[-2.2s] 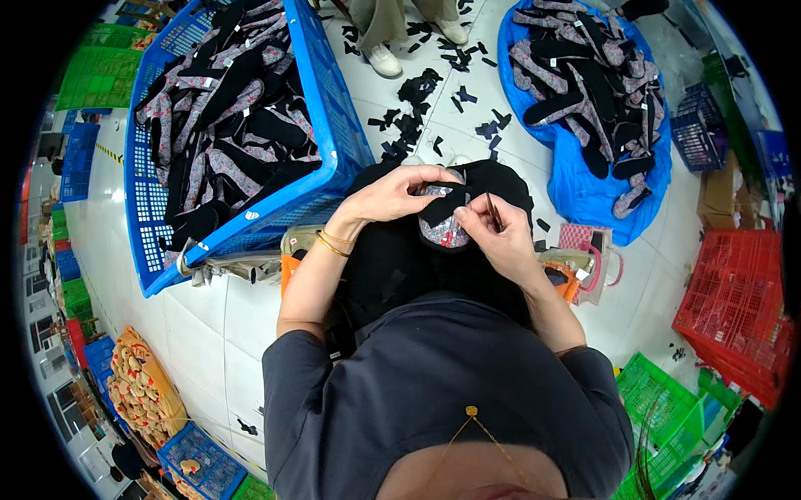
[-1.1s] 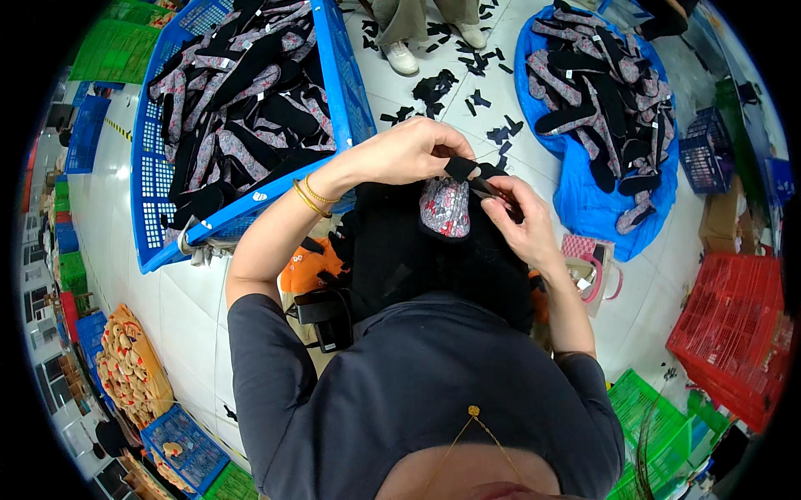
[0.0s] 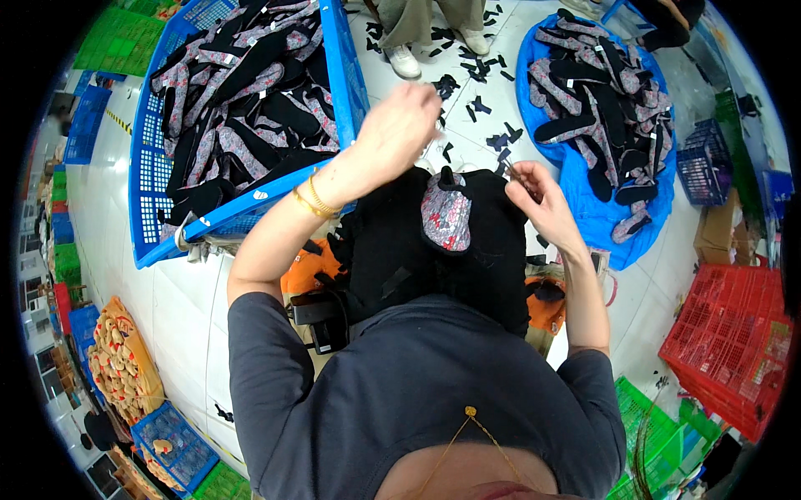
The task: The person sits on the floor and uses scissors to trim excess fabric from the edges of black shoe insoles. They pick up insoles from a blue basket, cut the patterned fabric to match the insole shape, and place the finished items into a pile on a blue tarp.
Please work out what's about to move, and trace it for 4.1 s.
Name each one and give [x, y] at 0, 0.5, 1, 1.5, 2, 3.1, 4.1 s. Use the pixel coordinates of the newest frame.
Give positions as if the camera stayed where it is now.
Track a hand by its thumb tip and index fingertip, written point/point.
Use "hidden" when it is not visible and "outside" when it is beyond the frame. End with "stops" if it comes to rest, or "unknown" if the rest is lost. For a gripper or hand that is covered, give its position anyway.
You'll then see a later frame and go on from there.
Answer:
small dark thread scissors: [521, 180] [499, 211] [476, 244] [490, 170] [511, 151] [503, 168] hidden
floral slipper with black sole: [446, 211] [488, 168] [439, 160] [444, 181] [449, 188] [460, 203] hidden
left hand: [443, 133]/[444, 122] [461, 223]/[443, 215] [442, 176]/[437, 145] [444, 200]/[443, 164] [448, 205]/[445, 171] [456, 214]/[461, 186] [317, 86]/[317, 94]
right hand: [505, 184]/[507, 177] [511, 209]/[480, 213] [452, 241]/[475, 194] [482, 176]/[489, 160] [518, 149]/[508, 144] [505, 170]/[506, 162] [578, 112]/[565, 109]

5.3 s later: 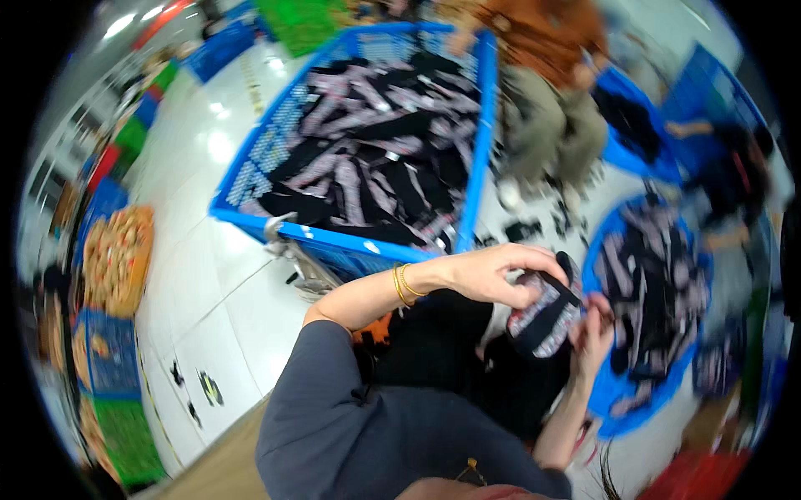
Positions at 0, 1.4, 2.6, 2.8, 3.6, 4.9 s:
small dark thread scissors: hidden [529, 343] [548, 365] [536, 364] [567, 342] [584, 322]
floral slipper with black sole: [547, 312] [500, 339] [497, 344] [507, 340] [514, 314] [523, 354]
left hand: [529, 293]/[554, 284] [503, 321]/[509, 315] [503, 339]/[502, 326] [513, 351]/[514, 333] [517, 296]/[529, 293] [521, 347]/[527, 313]
right hand: [591, 310]/[591, 298] [522, 353]/[534, 332] [535, 363]/[538, 355] [526, 363]/[510, 360] [543, 345]/[566, 324] [574, 319]/[574, 311]

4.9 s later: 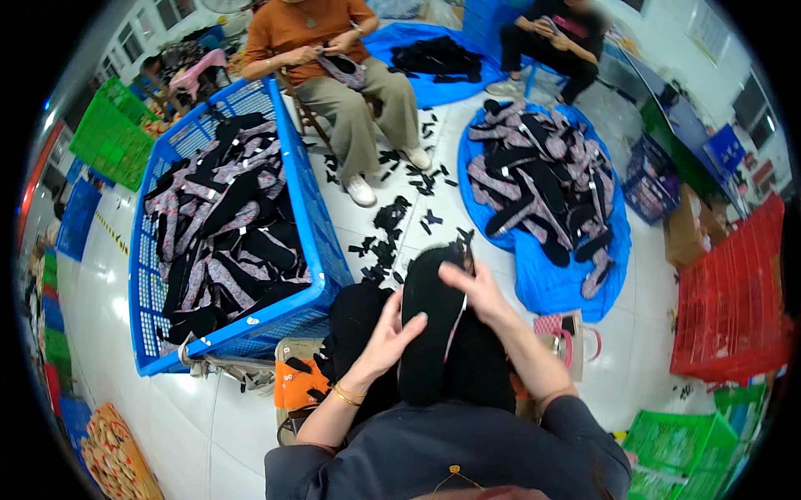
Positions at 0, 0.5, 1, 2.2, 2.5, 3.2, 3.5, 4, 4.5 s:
small dark thread scissors: [468, 259] [512, 237] [470, 250] [453, 319] [469, 299] [454, 292] [443, 297] [455, 265] [448, 271]
floral slipper with black sole: hidden hidden hidden [420, 304] [420, 325] [418, 331] stops
left hand: [421, 319]/[412, 286] [239, 225]/[244, 217] [293, 261]/[298, 254] [406, 296]/[409, 292] [405, 312]/[416, 301] [412, 322]/[421, 307] [409, 324]/[410, 305] [418, 326]/[422, 303] [409, 305]/[409, 301]
right hand: [455, 263]/[454, 256] [493, 235]/[487, 233] [452, 253]/[448, 250] [433, 324]/[435, 307] [443, 317]/[432, 292] [433, 324]/[428, 302] [427, 323]/[421, 310] [426, 280]/[426, 284] [449, 279]/[448, 276]

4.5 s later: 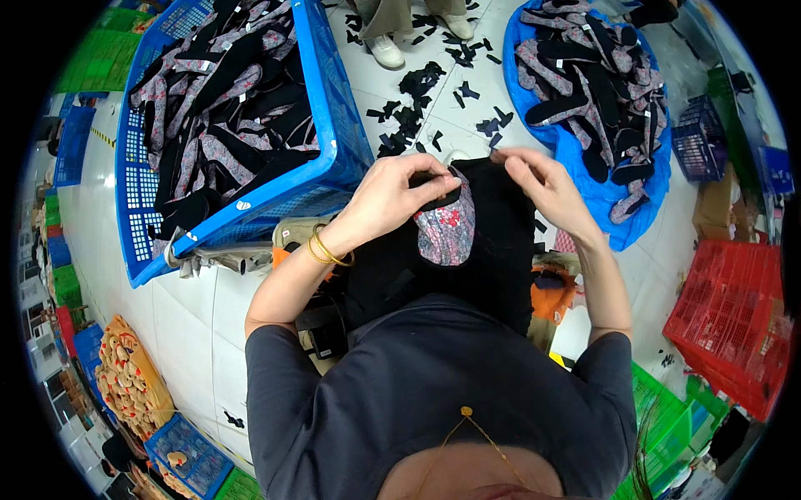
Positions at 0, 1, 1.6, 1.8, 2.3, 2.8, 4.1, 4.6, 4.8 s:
small dark thread scissors: [502, 156] [475, 167] [462, 204] [462, 204] [507, 166] [470, 164] [538, 208] [513, 201] [502, 199]
floral slipper with black sole: [446, 220] [444, 220] [442, 227] [442, 228] [444, 220] [448, 227] [444, 229] [477, 186] [490, 164]
left hand: [446, 190]/[446, 184] [440, 185]/[443, 182] [458, 193]/[462, 180] [463, 192]/[470, 180] [420, 154]/[421, 142] [428, 203]/[429, 199] [465, 270]/[453, 231] [453, 282]/[455, 267] [448, 232]/[449, 196]
right hand: [504, 167]/[499, 161] [486, 179]/[495, 184] [457, 219]/[466, 193] [455, 217]/[464, 192] [513, 177]/[506, 173] [474, 178]/[477, 164] [511, 212]/[507, 221] [481, 236]/[465, 202] [478, 218]/[512, 163]

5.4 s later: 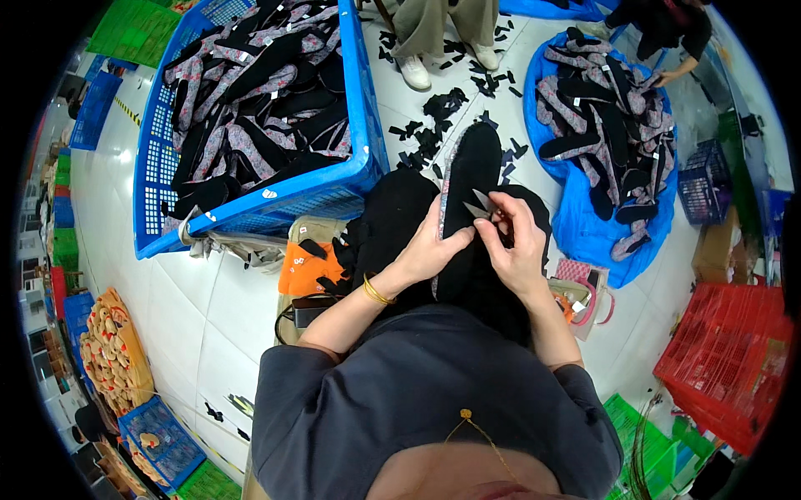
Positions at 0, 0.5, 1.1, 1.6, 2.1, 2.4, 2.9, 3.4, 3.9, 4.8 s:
small dark thread scissors: [484, 209] [529, 187] [515, 199] [577, 193] [532, 179] [540, 166] [508, 205] [566, 190] [580, 239] [550, 231]
floral slipper with black sole: [466, 200] [470, 201] [481, 200] [467, 203] [464, 213] [474, 218] [466, 204] [495, 166] [503, 193] [467, 171]
left hand: [470, 229]/[468, 194] [470, 234]/[456, 191] [479, 235]/[463, 188] [468, 201]/[481, 194] [451, 208]/[474, 214] [462, 211]/[478, 211] [449, 174]/[487, 189] [485, 192]/[497, 162] [487, 200]/[504, 195] [422, 161]/[424, 150]
right hand: [482, 222]/[494, 197] [511, 195]/[529, 174] [498, 188]/[508, 182] [564, 184]/[572, 173] [525, 188]/[528, 173] [536, 172]/[537, 162] [495, 213]/[506, 192] [581, 186]/[553, 175] [546, 235]/[551, 224] [518, 225]/[527, 209]

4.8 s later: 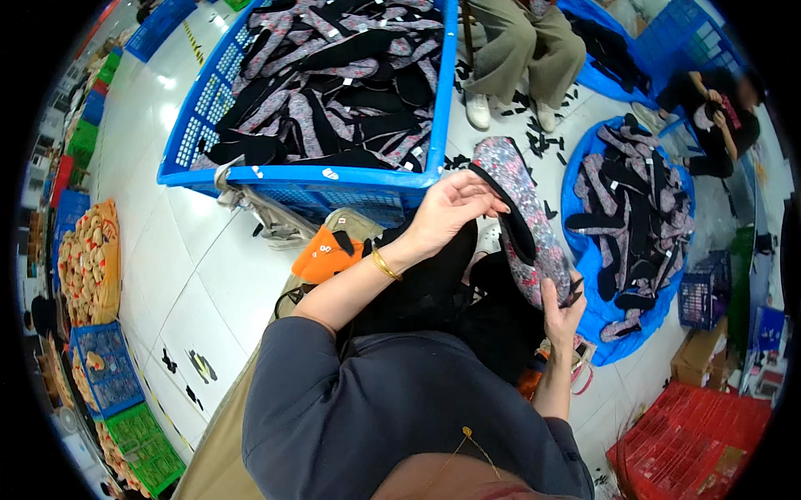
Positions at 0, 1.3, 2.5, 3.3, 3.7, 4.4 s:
small dark thread scissors: [572, 295] hidden [603, 213] [535, 302] [532, 293] [528, 276]
floral slipper with black sole: [523, 221] [649, 191] hidden hidden hidden hidden
floral slipper with black sole: hidden hidden [522, 115] [520, 265] [500, 283] [490, 273]
left hand: [492, 199]/[496, 190] [420, 183]/[421, 193] [450, 108]/[455, 91] [518, 267]/[538, 236] [500, 291]/[521, 272] [497, 240]/[498, 237]
right hand: [546, 282]/[557, 270] [660, 238]/[651, 233] [577, 206]/[581, 183] [521, 292]/[532, 274] [502, 311]/[510, 294] [518, 288]/[532, 264]

